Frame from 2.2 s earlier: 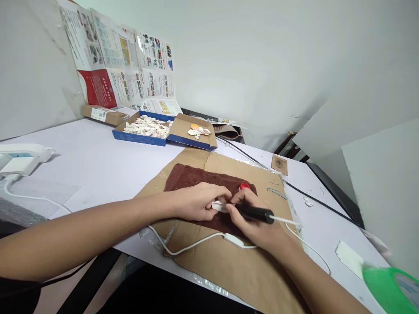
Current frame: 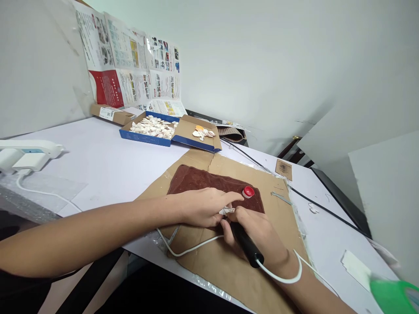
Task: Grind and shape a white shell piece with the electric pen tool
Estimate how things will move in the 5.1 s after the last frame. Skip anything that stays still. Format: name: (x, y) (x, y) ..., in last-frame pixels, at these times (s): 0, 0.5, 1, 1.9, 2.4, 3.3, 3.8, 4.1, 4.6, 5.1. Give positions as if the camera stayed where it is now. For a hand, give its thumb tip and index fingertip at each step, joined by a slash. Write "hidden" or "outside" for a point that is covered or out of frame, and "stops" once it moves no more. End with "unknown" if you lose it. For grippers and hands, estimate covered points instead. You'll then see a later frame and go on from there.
black electric pen tool: (245, 243) (258, 230) (253, 246) (257, 236) (241, 256) (280, 217) (297, 199) (288, 197) (285, 194) (285, 195)
white shell piece: (227, 211) (225, 211) (226, 211) (227, 211) (227, 211) (231, 195) (247, 181) (248, 184) stops
left hand: (219, 216)/(241, 201) (217, 213)/(240, 207) (217, 213)/(239, 201) (219, 212)/(239, 206) (218, 212)/(239, 203) (222, 199)/(240, 182) (240, 183)/(256, 174) (241, 184)/(259, 176) (243, 183)/(260, 179) (244, 184)/(262, 179)
right hand: (228, 217)/(233, 229) (233, 213)/(241, 220) (231, 221)/(237, 230) (233, 215)/(237, 222) (225, 225)/(230, 236) unknown

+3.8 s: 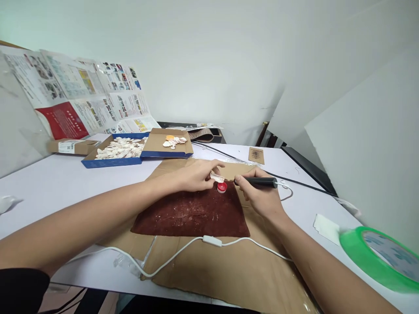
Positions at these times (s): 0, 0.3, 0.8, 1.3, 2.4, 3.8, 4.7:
black electric pen tool: (258, 181) (250, 182) (249, 179) (249, 180) (252, 181) (249, 183) (248, 183)
left hand: (211, 180)/(224, 168) (212, 181)/(227, 169) (214, 180)/(229, 171) (214, 180)/(230, 171) (219, 180)/(226, 181) (210, 175)/(225, 170) (208, 176)/(223, 173)
right hand: (234, 174)/(243, 184) (230, 176)/(236, 184) (230, 175)/(233, 179) (229, 175)/(233, 179) (231, 175)/(235, 181) (231, 181)/(235, 188) (230, 180)/(235, 187)

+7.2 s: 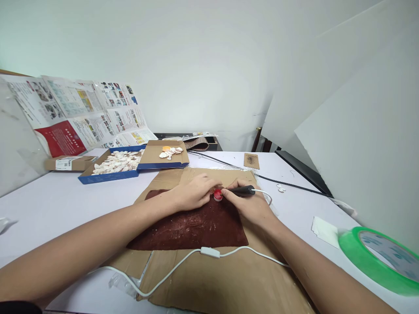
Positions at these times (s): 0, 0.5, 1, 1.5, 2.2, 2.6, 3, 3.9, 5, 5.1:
white shell piece: hidden (210, 193) (199, 197) (193, 203) stops
left hand: (209, 191)/(220, 188) (203, 192)/(216, 185) (193, 198)/(205, 190) (186, 205)/(197, 195) stops

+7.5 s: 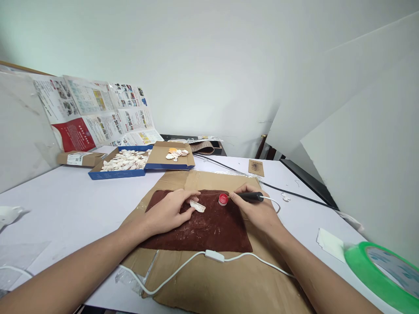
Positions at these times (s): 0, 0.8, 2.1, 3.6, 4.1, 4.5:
black electric pen tool: (248, 196) (249, 197) (258, 195) (236, 198) stops
right hand: (229, 192)/(235, 199) (230, 192)/(236, 199) (235, 185)/(240, 183) (221, 200)/(221, 186) stops

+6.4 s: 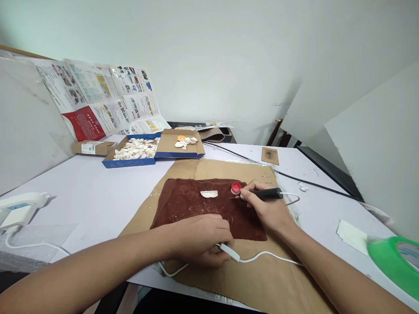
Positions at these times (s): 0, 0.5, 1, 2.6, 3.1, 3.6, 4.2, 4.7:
black electric pen tool: (263, 194) (260, 195) (260, 195) (256, 198) (254, 198) (249, 200) (255, 210) (253, 216)
white shell piece: (209, 194) (209, 194) (209, 194) (209, 194) (209, 194) (209, 194) (218, 211) (217, 211)
right hand: (241, 188)/(243, 199) (240, 189)/(241, 199) (240, 190)/(243, 200) (233, 194)/(233, 192) (234, 191)/(234, 188) (230, 197)/(228, 187) (229, 206)/(238, 206) (228, 210)/(236, 211)

